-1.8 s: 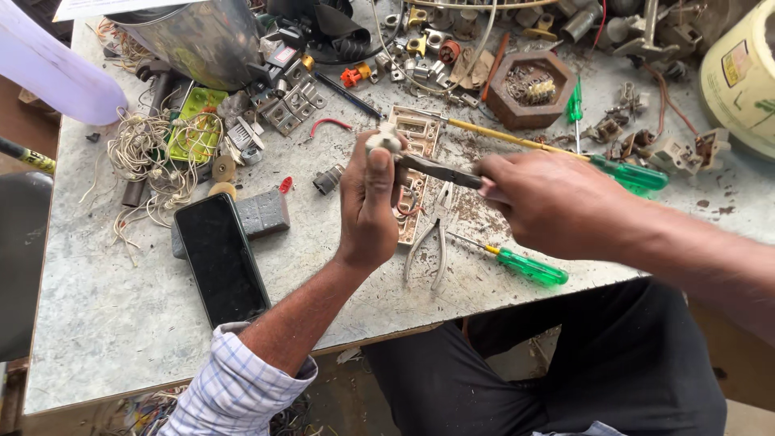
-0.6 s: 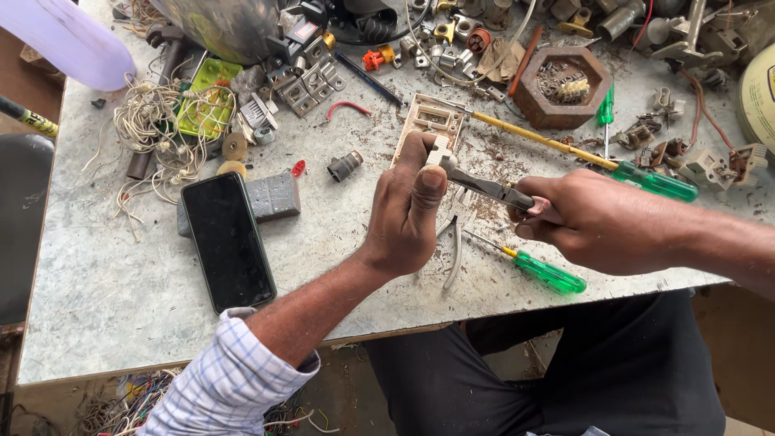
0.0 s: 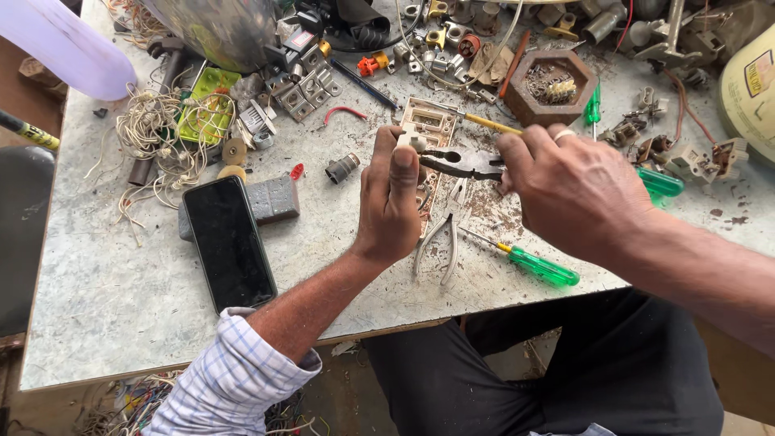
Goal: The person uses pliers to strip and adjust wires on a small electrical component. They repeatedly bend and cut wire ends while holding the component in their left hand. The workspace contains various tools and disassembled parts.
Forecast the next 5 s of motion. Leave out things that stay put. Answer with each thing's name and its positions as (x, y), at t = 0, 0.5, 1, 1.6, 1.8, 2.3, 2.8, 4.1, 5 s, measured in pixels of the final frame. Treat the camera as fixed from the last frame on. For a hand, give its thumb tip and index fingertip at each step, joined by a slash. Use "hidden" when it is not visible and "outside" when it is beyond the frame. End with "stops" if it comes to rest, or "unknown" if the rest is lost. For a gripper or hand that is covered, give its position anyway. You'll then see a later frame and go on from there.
pink-handled combination pliers: (494, 172) (512, 201) (516, 205) (488, 181) (471, 144) (536, 171) (608, 202) (628, 200) (628, 200)
small grey-white electrical switch: (411, 144) (415, 150) (419, 153) (410, 140) (408, 140) (404, 138) (430, 149) (441, 164) (464, 176)
long bent red wire: hidden (417, 208) hidden hidden hidden (408, 177) (444, 211) (476, 182) (506, 170)
left hand: (403, 152)/(422, 150) (393, 170)/(441, 145) (397, 175)/(439, 157) (400, 156)/(417, 156) (383, 129)/(405, 149) (368, 117)/(427, 156) (401, 129)/(461, 150) (446, 175)/(460, 155) (490, 205)/(484, 164)
right hand: (507, 173)/(515, 144) (515, 233)/(514, 241) (517, 233)/(524, 240) (502, 199)/(504, 195) (491, 138)/(506, 129) (577, 185)/(569, 177) (598, 222)/(648, 195) (484, 202)/(480, 199) (523, 155)/(515, 175)

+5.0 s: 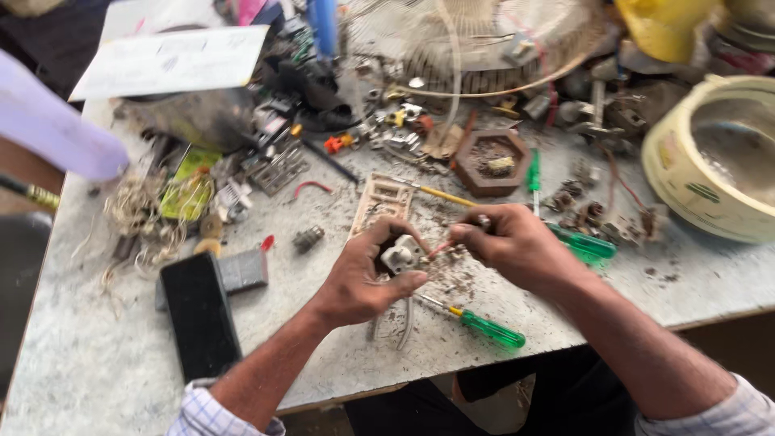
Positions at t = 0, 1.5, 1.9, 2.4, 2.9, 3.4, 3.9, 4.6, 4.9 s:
pink-handled combination pliers: (541, 274) (541, 274) (540, 264) (579, 303) (483, 321) (476, 319) (474, 318) (507, 268) (505, 253)
small grey-white electrical switch: (403, 256) (405, 219) (419, 216) (420, 229) (430, 231) (428, 230) (426, 229) (412, 214) (410, 214)
long bent red wire: (441, 248) (470, 207) (469, 198) (485, 231) (490, 215) (492, 215) (494, 214) (473, 194) (476, 197)
left hand: (425, 282)/(420, 244) (421, 225)/(420, 202) (428, 238)/(425, 192) (436, 242)/(434, 214) (438, 245)/(455, 219) (441, 240)/(449, 223) (439, 240)/(442, 219) (418, 221)/(424, 204) (420, 220)/(425, 206)
right hand: (454, 234)/(452, 250) (558, 299)/(574, 251) (553, 306)/(564, 263) (607, 382)/(553, 329) (490, 374)/(464, 339) (483, 366)/(454, 328) (484, 375)/(457, 328) (523, 303)/(508, 266) (510, 268)/(507, 217)

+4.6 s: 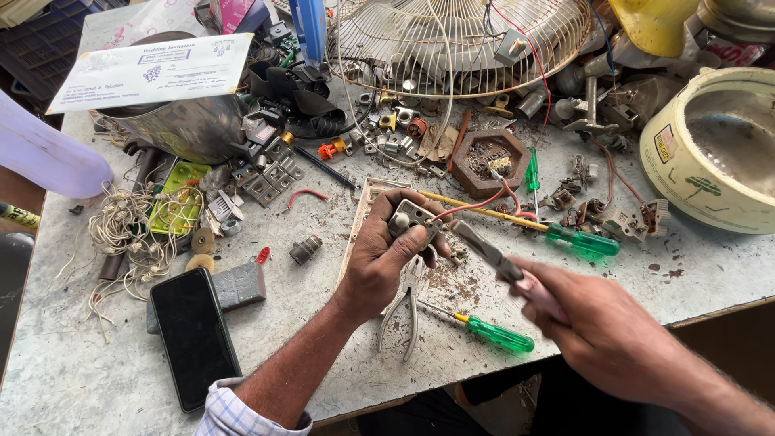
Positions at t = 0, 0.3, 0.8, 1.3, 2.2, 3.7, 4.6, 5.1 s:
pink-handled combination pliers: (513, 274) (513, 259) (504, 258) (499, 274) (543, 223) (516, 299) (518, 276) (498, 240)
small grey-white electrical switch: (414, 222) (412, 221) (418, 224) (421, 226) (414, 223) (408, 228) (412, 223) (428, 234)
long bent red wire: (487, 202) (493, 206) (498, 203) (487, 211) (463, 236) stops
left hand: (421, 229)/(426, 210) (423, 227)/(427, 212) (428, 233)/(434, 211) (425, 238)/(435, 221) (424, 231)/(425, 210) (430, 239)/(425, 221) (412, 217)/(426, 213) (414, 218)/(444, 216)
right hand: (531, 309)/(513, 271) (517, 274)/(512, 221) (506, 281)/(510, 244) (501, 302)/(506, 306) (559, 261)/(529, 254) (523, 335)/(508, 326) (514, 323)/(526, 307) (513, 264)/(519, 222)

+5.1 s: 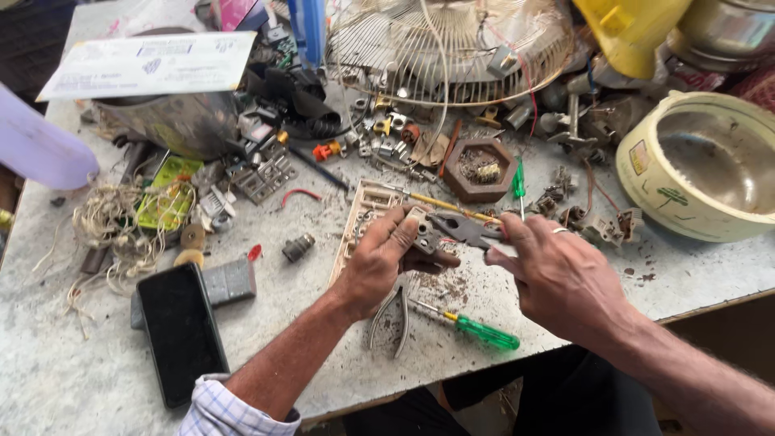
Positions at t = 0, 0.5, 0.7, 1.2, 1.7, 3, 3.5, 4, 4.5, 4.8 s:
pink-handled combination pliers: (489, 239) (529, 240) (533, 251) (542, 280) (533, 278) (536, 276) (536, 276) (536, 276) (528, 289) (531, 284)
small grey-white electrical switch: (423, 231) (420, 226) (402, 218) (396, 224) (354, 196) (559, 272) hidden hidden hidden hidden
left hand: (410, 215)/(438, 214) (407, 218)/(434, 213) (388, 197)/(414, 197) (385, 215)/(412, 199) (381, 205)/(376, 176) (446, 280)/(443, 246) (433, 273)/(433, 244) (433, 265)/(429, 241) (438, 207)/(434, 192) (439, 203)/(433, 192)
right hand: (504, 262)/(510, 221) (529, 258)/(539, 209) (534, 281)/(547, 228) (554, 318)/(560, 268) (539, 321)/(542, 260) (562, 294)/(547, 256) (603, 402)/(562, 370) (684, 254)/(636, 231) (594, 348)/(561, 310) (563, 340)/(537, 304)

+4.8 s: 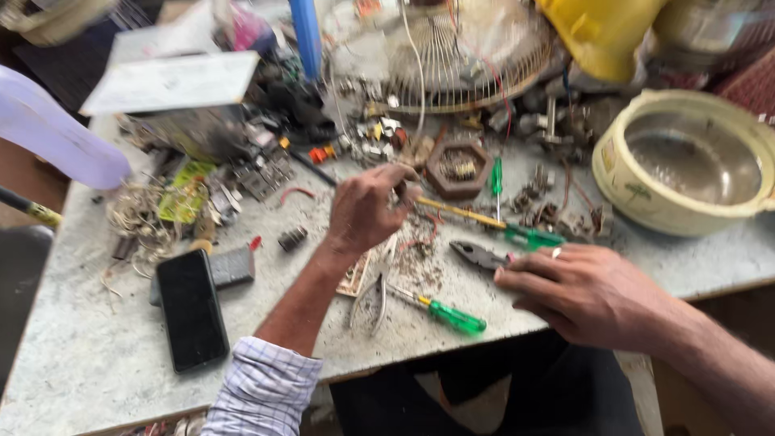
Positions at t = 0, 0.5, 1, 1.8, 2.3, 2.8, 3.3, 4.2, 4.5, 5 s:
pink-handled combination pliers: (499, 264) (491, 258) (486, 254) (497, 258) (501, 260) (503, 264) (485, 259) (498, 259) (547, 258) (547, 258)
metal needle-nose pliers: (379, 281) (379, 281) (379, 281) (379, 281) (379, 281) (379, 281) (379, 281) (379, 281) (379, 281) (396, 267)
small brass terminal piece: hidden (426, 239) (425, 241) (440, 224) (436, 218) (434, 208) (433, 211) (459, 257) (461, 266) (487, 265)
left hand: (418, 192)/(413, 182) (422, 238)/(425, 230) (423, 245)/(425, 238) (436, 229)/(437, 221) (428, 219)/(432, 212) (423, 215)/(425, 206) (424, 218)/(424, 209) (446, 260)/(450, 253) (455, 272)/(459, 262) (392, 295)/(365, 275)
right hand: (522, 313)/(498, 280) (496, 279)/(491, 254) (490, 278)/(484, 255) (494, 277)/(498, 252) (521, 293)/(521, 256) (505, 295)/(499, 281) (489, 287)/(484, 267) (486, 293)/(496, 243) (470, 281)/(471, 263) (490, 274)/(496, 264)

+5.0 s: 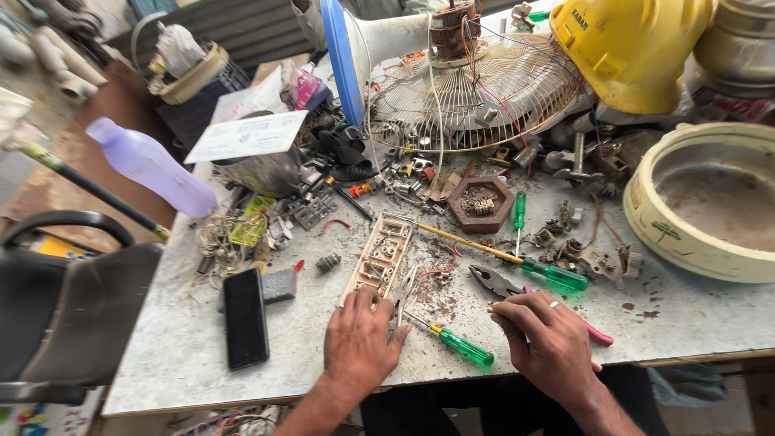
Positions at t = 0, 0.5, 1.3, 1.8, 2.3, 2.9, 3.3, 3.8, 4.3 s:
metal needle-nose pliers: (402, 303) (399, 302) (392, 324) (437, 350) (443, 356) (444, 354) (440, 364) (421, 358) (404, 368)
small brass terminal piece: (490, 308) (486, 308) (477, 309) (452, 324) (451, 327) (448, 333) (443, 339) (426, 341) (413, 351)
left hand: (407, 328)/(386, 308) (388, 318)/(373, 311) (380, 339)/(403, 341) (439, 374)/(447, 374) (446, 381)/(453, 386) (443, 378)/(452, 386) (448, 384)/(447, 379) (462, 399)/(436, 402) (444, 390)/(413, 404)
right hand: (494, 318)/(498, 308) (488, 320)/(492, 308) (485, 320)/(487, 306) (459, 330)/(461, 317) (455, 337)/(472, 318) (453, 346)/(474, 330) (449, 354)/(469, 336) (462, 341)/(475, 315) (521, 346)/(528, 303)

